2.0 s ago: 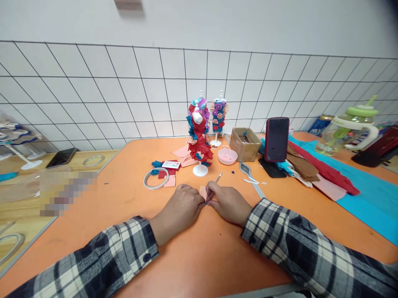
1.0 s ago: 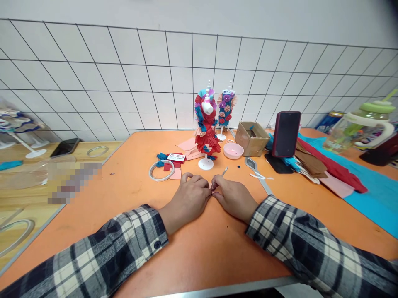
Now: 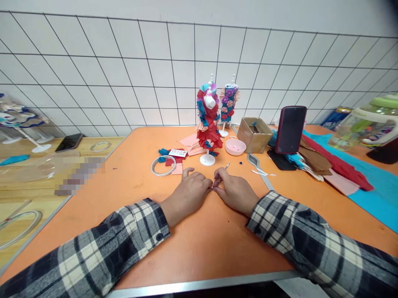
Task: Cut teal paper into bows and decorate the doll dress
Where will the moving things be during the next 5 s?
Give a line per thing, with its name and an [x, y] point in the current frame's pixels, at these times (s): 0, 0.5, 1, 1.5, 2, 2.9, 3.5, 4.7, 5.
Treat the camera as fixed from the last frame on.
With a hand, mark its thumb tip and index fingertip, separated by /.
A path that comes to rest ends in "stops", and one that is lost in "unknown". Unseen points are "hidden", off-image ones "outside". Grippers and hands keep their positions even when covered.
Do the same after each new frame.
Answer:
small teal and pink paper bow: [212, 187] [212, 188] [213, 186] [212, 185] [210, 177] [210, 175] [209, 178] [205, 173] [212, 180]
left hand: [211, 186]/[210, 190] [212, 188]/[209, 190] [214, 188]/[212, 183] [208, 188]/[207, 189] [204, 182]/[206, 184] [210, 181]/[210, 183] [210, 181]/[209, 183] [205, 177]/[209, 176] [210, 184]/[209, 186]
right hand: [217, 187]/[215, 179] [218, 187]/[215, 181] [218, 187]/[215, 182] [216, 185]/[214, 174] [217, 183]/[220, 185] [215, 196]/[221, 193] [219, 195]/[208, 182] [222, 189]/[220, 190] [219, 196]/[227, 200]

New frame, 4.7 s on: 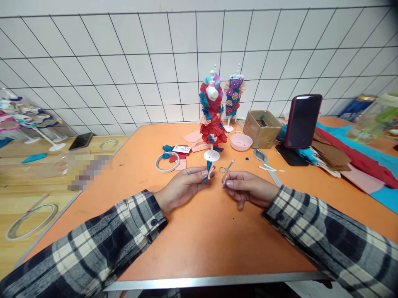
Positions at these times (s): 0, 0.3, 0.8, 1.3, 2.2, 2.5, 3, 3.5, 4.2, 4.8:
small teal and pink paper bow: [208, 169] [216, 176] [225, 188] [226, 191] [224, 184] [226, 186] [224, 187] [216, 179] [227, 194] [225, 207]
left hand: [208, 173]/[212, 172] [213, 180]/[212, 183] [217, 190]/[219, 191] [219, 195]/[222, 197] [220, 189]/[221, 191] [222, 192]/[221, 195] [223, 191]/[220, 192] [217, 181]/[215, 184] [218, 193]/[221, 198] [218, 207]/[216, 208]
right hand: [225, 185]/[224, 186] [223, 192]/[231, 197] [218, 198]/[221, 200] [220, 199]/[223, 203] [218, 196]/[223, 197] [222, 194]/[226, 198] [217, 194]/[223, 197] [216, 184]/[217, 189] [224, 192]/[222, 190] [221, 197]/[213, 191]

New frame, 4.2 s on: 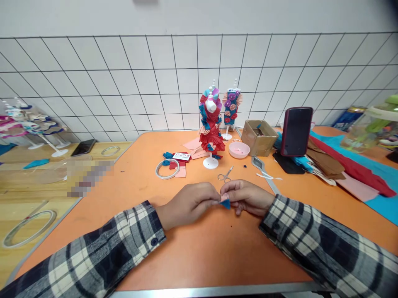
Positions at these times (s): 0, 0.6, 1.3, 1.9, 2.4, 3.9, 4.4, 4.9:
small teal and pink paper bow: [225, 201] [224, 214] [222, 202] [224, 205] [225, 215] [223, 198] [221, 186] [216, 182]
left hand: [216, 200]/[220, 205] [217, 214]/[214, 215] [214, 206]/[213, 206] [215, 207]/[217, 207] [220, 218]/[218, 221] [218, 195]/[216, 197] [218, 190]/[218, 191] [215, 187]/[213, 189]
right hand: [223, 199]/[220, 197] [220, 204]/[212, 199] [217, 200]/[219, 200] [222, 202]/[215, 193] [220, 204]/[221, 204] [224, 191]/[222, 193] [223, 197]/[223, 199] [218, 189]/[217, 187]

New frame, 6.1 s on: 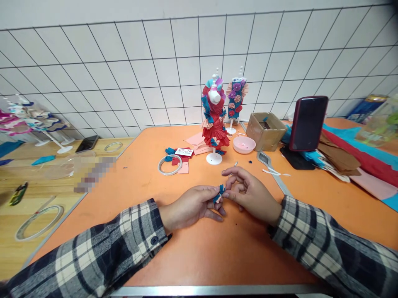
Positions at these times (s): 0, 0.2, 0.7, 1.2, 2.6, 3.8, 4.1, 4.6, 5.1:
small teal and pink paper bow: [219, 195] [220, 194] [224, 188] [224, 194] [223, 191] [220, 189] [216, 192] [219, 187] [220, 186]
left hand: [223, 191]/[222, 201] [221, 187]/[221, 200] [225, 193]/[222, 198] [226, 195]/[224, 196] [224, 194]/[224, 194] [219, 191]/[219, 193] [221, 193]/[219, 195] [216, 179]/[219, 186] [223, 189]/[219, 188]
right hand: [222, 194]/[221, 178] [222, 193]/[221, 191] [226, 187]/[219, 173] [223, 189]/[220, 186] [232, 180]/[222, 181] [222, 189]/[221, 188] [228, 192]/[221, 194] [223, 185]/[225, 188] [223, 186]/[222, 184]

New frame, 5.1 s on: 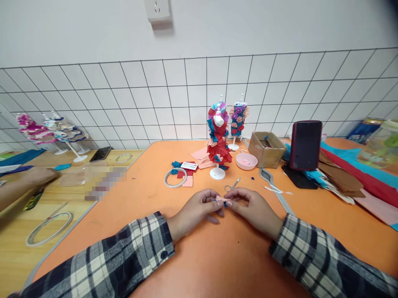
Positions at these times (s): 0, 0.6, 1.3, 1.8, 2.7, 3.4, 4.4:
small teal and pink paper bow: [223, 201] [221, 199] [224, 198] [224, 203] [223, 218] [224, 207] [224, 206]
left hand: [227, 204]/[222, 204] [227, 200]/[224, 200] [228, 205]/[227, 195] [227, 210]/[227, 212] [227, 218]/[228, 222] [221, 208]/[223, 208] [222, 205]/[219, 208]
right hand: [226, 201]/[226, 199] [227, 196]/[225, 195] [228, 198]/[228, 200] [227, 203]/[223, 185] [226, 216]/[223, 217] [229, 206]/[225, 206] [227, 209]/[227, 207]

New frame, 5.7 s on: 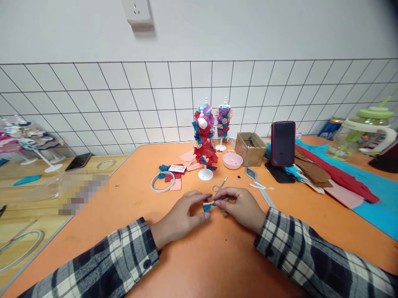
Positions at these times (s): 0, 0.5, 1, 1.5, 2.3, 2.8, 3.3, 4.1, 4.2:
small teal and pink paper bow: [208, 206] [209, 205] [202, 192] [203, 189] [207, 195] [208, 196] [206, 199] [206, 198] [205, 193]
small metal scissors: [221, 185] [221, 185] [223, 185] [225, 194] [215, 211] [215, 209] [216, 210] [220, 203] [221, 193]
left hand: [212, 213]/[213, 200] [211, 203]/[208, 213] [202, 190]/[202, 195] [202, 189]/[204, 191] [208, 197]/[205, 198] [209, 200]/[206, 201] [210, 204]/[206, 204] [209, 198]/[207, 201] [207, 194]/[208, 197]
right hand: [214, 202]/[213, 201] [218, 203]/[217, 189] [225, 195]/[225, 200] [239, 198]/[234, 202] [212, 226]/[213, 211] [212, 225]/[213, 214] [214, 225]/[213, 220] [216, 213]/[217, 207] [220, 207]/[224, 201]

